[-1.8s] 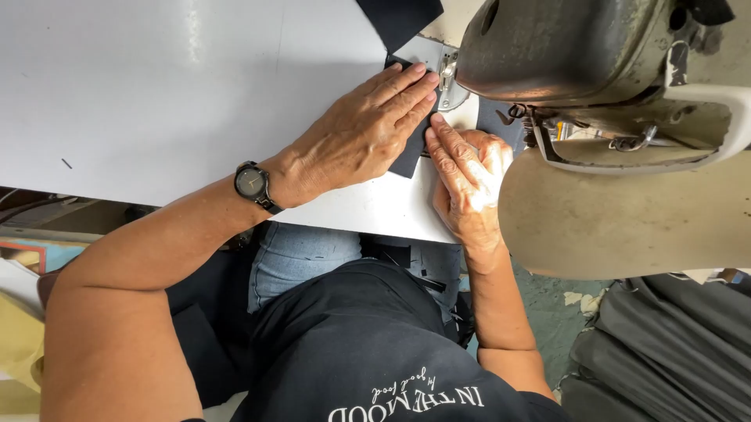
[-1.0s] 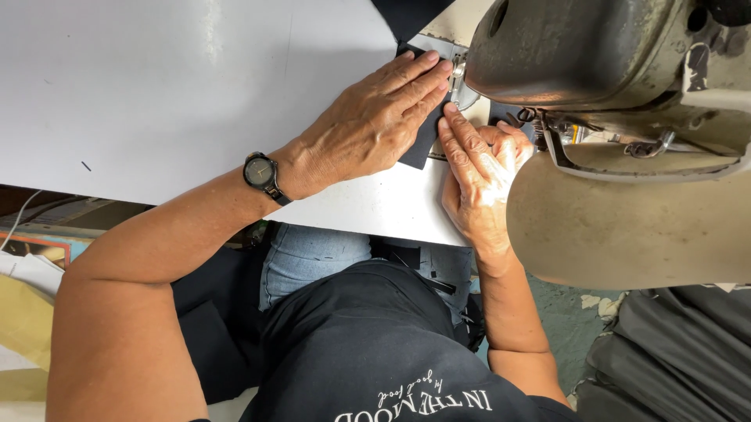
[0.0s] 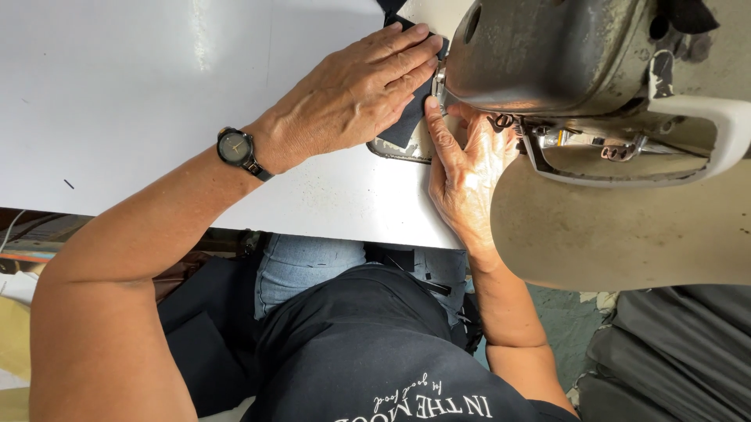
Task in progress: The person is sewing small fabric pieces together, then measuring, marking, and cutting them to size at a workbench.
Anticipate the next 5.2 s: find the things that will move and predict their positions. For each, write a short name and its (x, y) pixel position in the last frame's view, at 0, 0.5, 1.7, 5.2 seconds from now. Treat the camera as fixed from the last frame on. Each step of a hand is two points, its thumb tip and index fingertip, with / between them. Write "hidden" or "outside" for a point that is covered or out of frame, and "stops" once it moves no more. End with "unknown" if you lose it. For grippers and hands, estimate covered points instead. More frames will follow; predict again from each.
dark navy fabric piece: (407, 88) (408, 77) (406, 62) (412, 51)
left hand: (412, 92)/(432, 64) (415, 89)/(413, 97) (407, 108)/(426, 91) (405, 90)/(429, 79)

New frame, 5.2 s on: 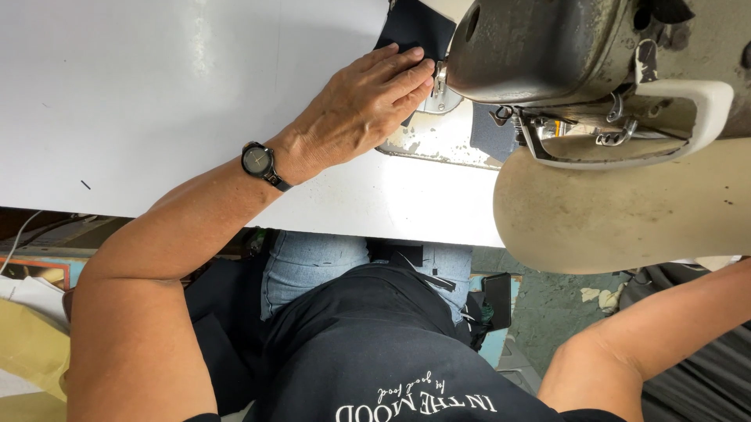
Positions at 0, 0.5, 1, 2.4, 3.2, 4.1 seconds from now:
dark navy fabric piece: (411, 53) (415, 52) (401, 76) (405, 75) (405, 76) (409, 87)
left hand: (404, 90)/(428, 79) (410, 89)/(430, 77) (415, 95)/(418, 80) (430, 118)/(419, 113) (421, 94)/(412, 122) (421, 108)/(435, 37)

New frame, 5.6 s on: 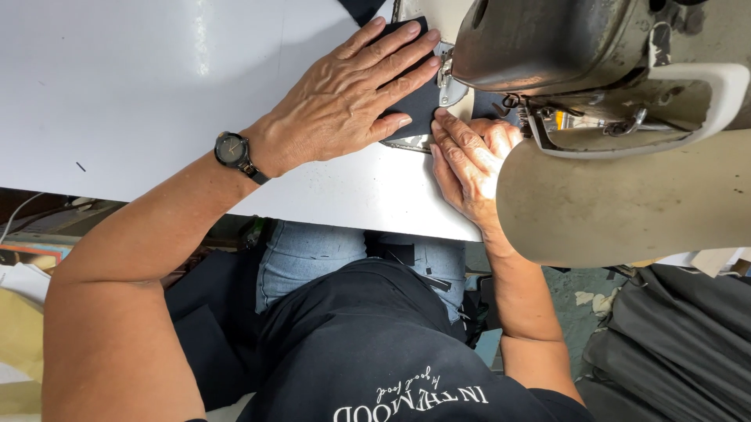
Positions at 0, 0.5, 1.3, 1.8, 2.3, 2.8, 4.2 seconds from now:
dark navy fabric piece: (411, 88) (412, 76) (415, 55) (414, 36) (415, 42) (416, 40) (422, 24)
left hand: (410, 115)/(439, 59) (412, 107)/(443, 48) (406, 82)/(443, 28) (426, 89)/(409, 95) (419, 91)/(406, 101) (413, 89)/(417, 92) (419, 65)/(435, 68)
right hand: (435, 141)/(432, 123) (438, 135)/(434, 112) (428, 126)/(435, 90) (429, 123)/(438, 92) (465, 122)/(442, 97) (453, 124)/(441, 95) (465, 119)/(447, 89)

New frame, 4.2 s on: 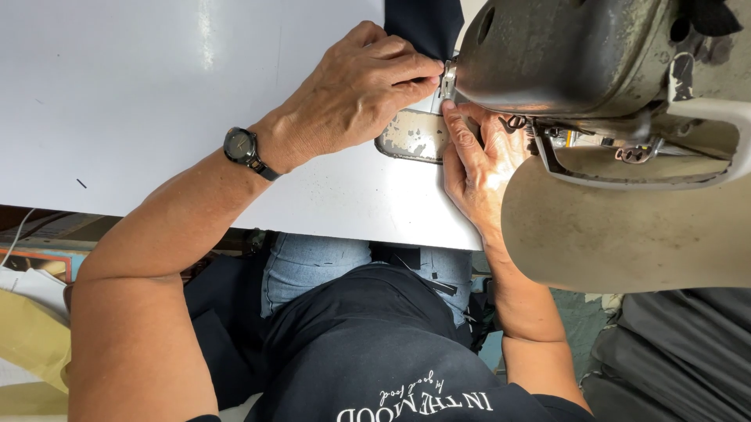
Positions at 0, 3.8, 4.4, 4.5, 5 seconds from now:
dark navy fabric piece: (420, 33) (384, 74) (413, 108) (412, 118) (411, 115)
dark navy fabric piece: hidden (266, 51) (265, 144) (295, 187) (295, 187)
left hand: (417, 76)/(434, 78) (441, 115)/(418, 104) (409, 137)/(419, 62) (399, 154)/(405, 74) (393, 128)/(395, 74)

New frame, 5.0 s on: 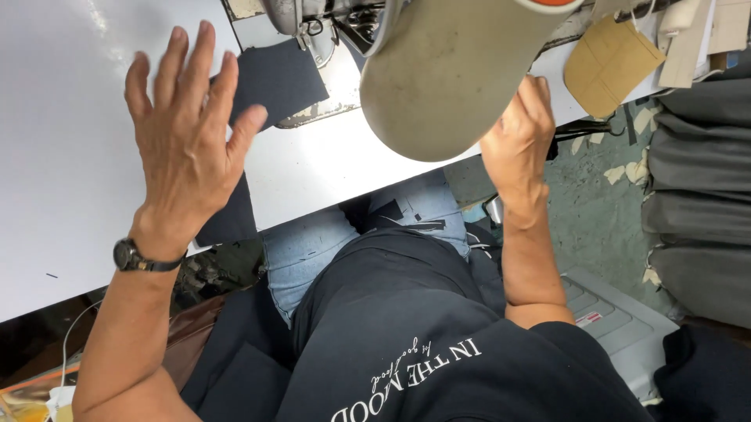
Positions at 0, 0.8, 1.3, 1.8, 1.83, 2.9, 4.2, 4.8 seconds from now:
dark navy fabric piece: (272, 84) (287, 89) (283, 89) (289, 90) (289, 90) (286, 86) (266, 81) (265, 84)
thin pointed metal rod: hidden hidden hidden (389, 192) (386, 191) (329, 172) hidden hidden
left hand: (264, 104)/(234, 56) (260, 55)/(276, 58) (265, 56)/(271, 58) (257, 55)/(279, 60) (255, 56)/(278, 61) (269, 55)/(299, 58) (299, 99)/(323, 73) (305, 104)/(332, 83)
right hand: (498, 99)/(491, 101) (473, 106)/(485, 81) (478, 96)/(499, 51) (385, 188)/(375, 183) (381, 186)/(372, 182) (324, 108)/(317, 111) (407, 106)/(406, 98) (342, 83)/(305, 76)

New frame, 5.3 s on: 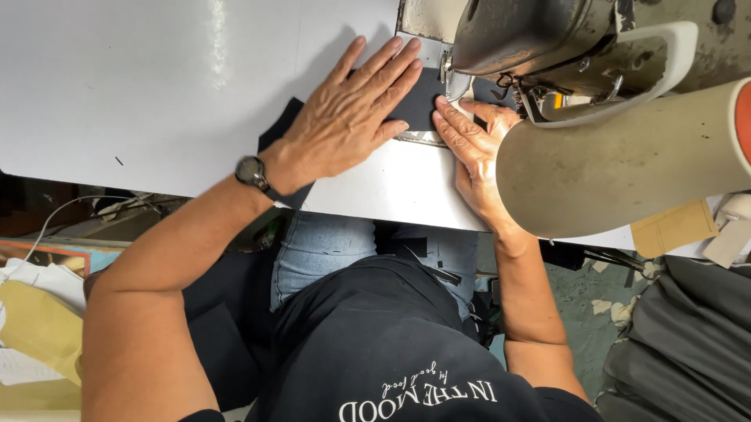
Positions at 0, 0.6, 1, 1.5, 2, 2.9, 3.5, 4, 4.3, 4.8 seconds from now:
dark navy fabric piece: (405, 100) (405, 95) (401, 92) (402, 89) (401, 80) (404, 53) (408, 32) (418, 40) (397, 45) (364, 52)
dark navy fabric piece: (287, 152) (287, 152) (287, 152) (287, 152) (287, 152) (287, 152) (287, 152) (286, 74) (301, 106) (273, 122)
metal scissors: hidden hidden hidden hidden hidden hidden hidden (503, 194) (515, 187) (525, 245)
left hand: (407, 122)/(420, 61) (393, 109)/(423, 56) (392, 110)/(423, 55) (392, 109)/(422, 52) (395, 103)/(423, 41) (398, 82)/(422, 15) (402, 63)/outside (450, 29)/outside (440, 35)/(432, 29) (409, 18)/(403, 16)
right hand: (458, 130)/(432, 111) (445, 149)/(428, 125) (446, 151)/(427, 125) (446, 150)/(427, 123) (448, 143)/(431, 116) (462, 130)/(438, 88) (478, 147)/(451, 123) (507, 197)/(509, 191) (522, 201)/(521, 212) (530, 290)/(538, 256)

